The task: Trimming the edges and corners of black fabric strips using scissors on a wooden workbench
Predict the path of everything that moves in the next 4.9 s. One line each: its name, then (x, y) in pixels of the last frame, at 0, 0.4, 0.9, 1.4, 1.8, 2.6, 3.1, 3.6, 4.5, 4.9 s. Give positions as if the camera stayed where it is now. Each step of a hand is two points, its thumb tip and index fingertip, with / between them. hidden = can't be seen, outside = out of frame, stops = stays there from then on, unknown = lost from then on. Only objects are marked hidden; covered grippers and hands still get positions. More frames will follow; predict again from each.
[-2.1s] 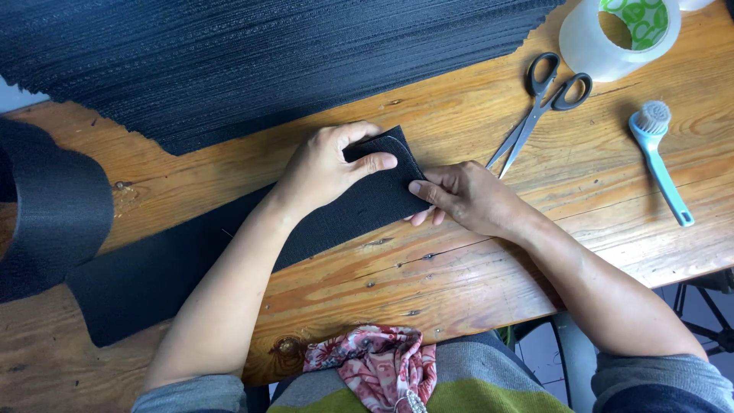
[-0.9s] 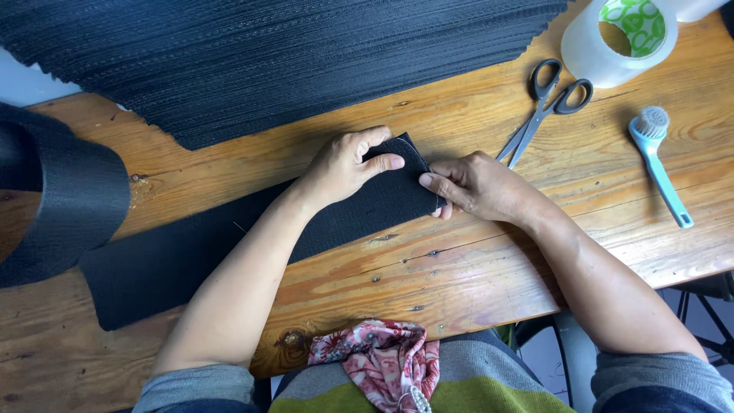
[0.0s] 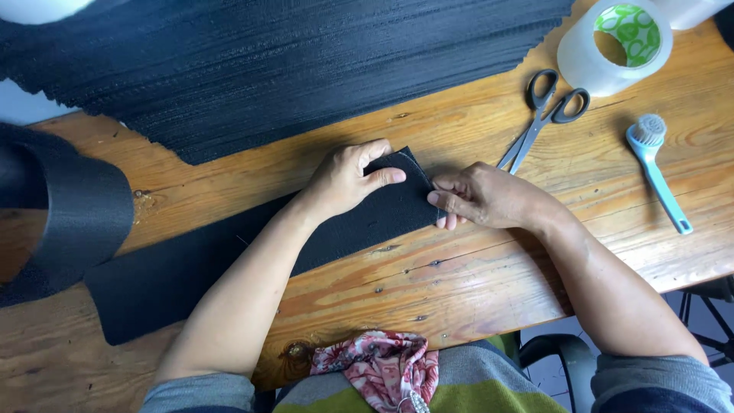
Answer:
left hand: (404, 173)/(394, 164) (404, 172)/(392, 161) (406, 171)/(395, 159) (406, 172)/(392, 158) (407, 170)/(393, 159) (405, 172)/(392, 163) (406, 171)/(391, 162) (412, 162)/(405, 150) (407, 168)/(406, 166) (402, 170)/(400, 172)
right hand: (432, 201)/(440, 217) (433, 196)/(436, 213) (434, 202)/(441, 213) (433, 196)/(437, 211) (432, 200)/(439, 212) (430, 197)/(435, 211) (423, 200)/(442, 220) (422, 205)/(443, 220) (420, 207)/(442, 226) (416, 199)/(434, 219)

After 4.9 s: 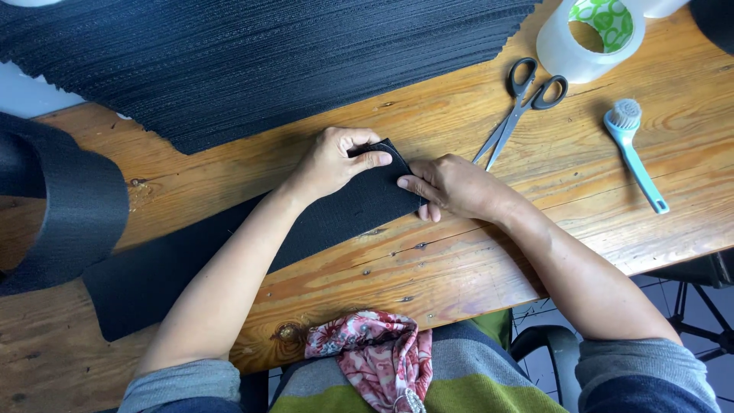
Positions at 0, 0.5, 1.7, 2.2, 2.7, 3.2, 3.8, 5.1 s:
left hand: (387, 154)/(385, 156) (384, 145)/(387, 144) (384, 160)/(382, 154) (386, 159)/(367, 165) (385, 160)/(377, 157) (381, 160)/(374, 161) stops
right hand: (402, 183)/(420, 202) (400, 185)/(419, 203) (399, 185)/(419, 208) (395, 178)/(414, 204) (401, 190)/(421, 215) (424, 186)/(432, 207) (400, 180)/(409, 189) (393, 178)/(406, 197)

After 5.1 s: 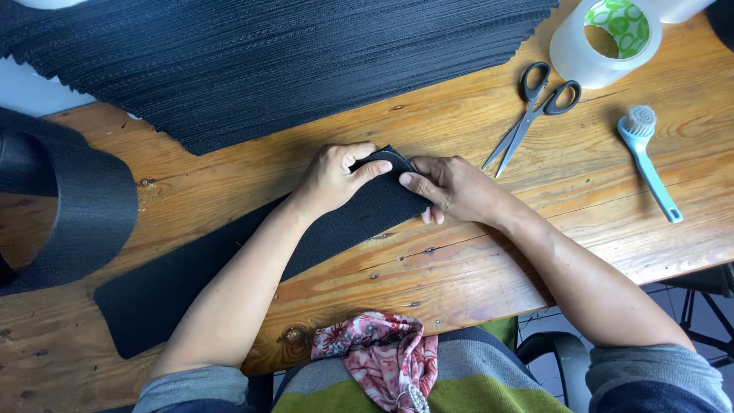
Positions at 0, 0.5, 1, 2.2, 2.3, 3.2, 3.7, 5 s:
black-handled scissors: (529, 116) (529, 116) (529, 116) (529, 116) (529, 116) (531, 114) (502, 130) (495, 134)
left hand: (393, 160)/(382, 165) (389, 162)/(386, 159) (392, 167)/(381, 153) (398, 160)/(380, 160) (391, 156)/(378, 160) (376, 148)/(349, 162) (375, 148)/(346, 160) (383, 150)/(374, 153)
right hand: (402, 182)/(415, 201) (407, 174)/(416, 196) (401, 173)/(409, 169) (397, 152)/(397, 147) (416, 134)/(408, 133) (564, 85)/(547, 88) (519, 122)/(515, 104) (405, 190)/(428, 201)

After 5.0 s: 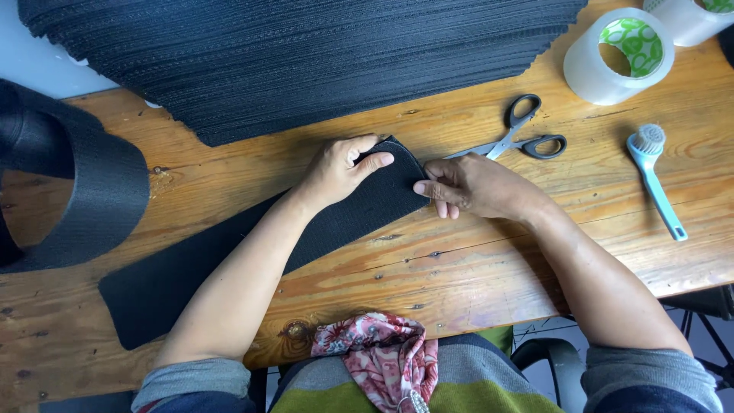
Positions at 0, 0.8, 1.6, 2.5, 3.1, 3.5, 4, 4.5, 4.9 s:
right hand: (416, 192)/(438, 205) (409, 157)/(413, 161) (401, 190)/(418, 203) (405, 191)/(420, 200) (413, 182)/(423, 192) (420, 174)/(427, 188) (412, 190)/(431, 203) (402, 183)/(420, 191) (399, 184)/(411, 195)

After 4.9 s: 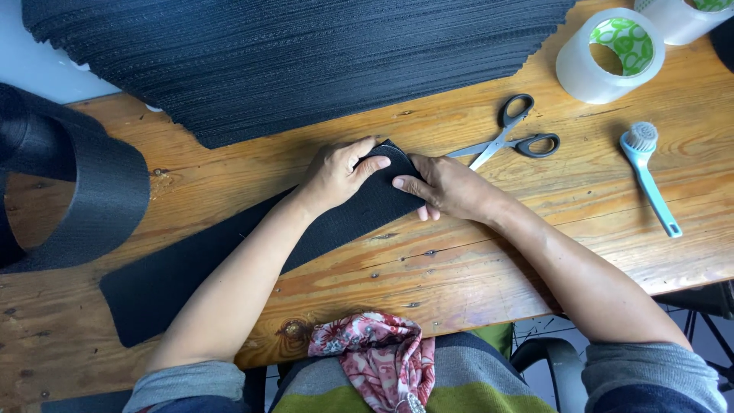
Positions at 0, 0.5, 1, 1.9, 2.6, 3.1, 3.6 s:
long black fabric strips, layered: (303, 239) (284, 256) (287, 252) (284, 249) stops
left hand: (389, 157)/(384, 146) (370, 168)/(351, 182) (372, 165)/(353, 177) (360, 159)/(338, 170) (364, 166)/(352, 153) (365, 164)/(351, 175) (363, 169)/(346, 181)
right hand: (393, 184)/(406, 194) (380, 198)/(395, 206) (390, 191)/(402, 203) (381, 187)/(385, 181) (382, 188)/(394, 201) (387, 178)/(388, 188) (384, 177)/(385, 182)

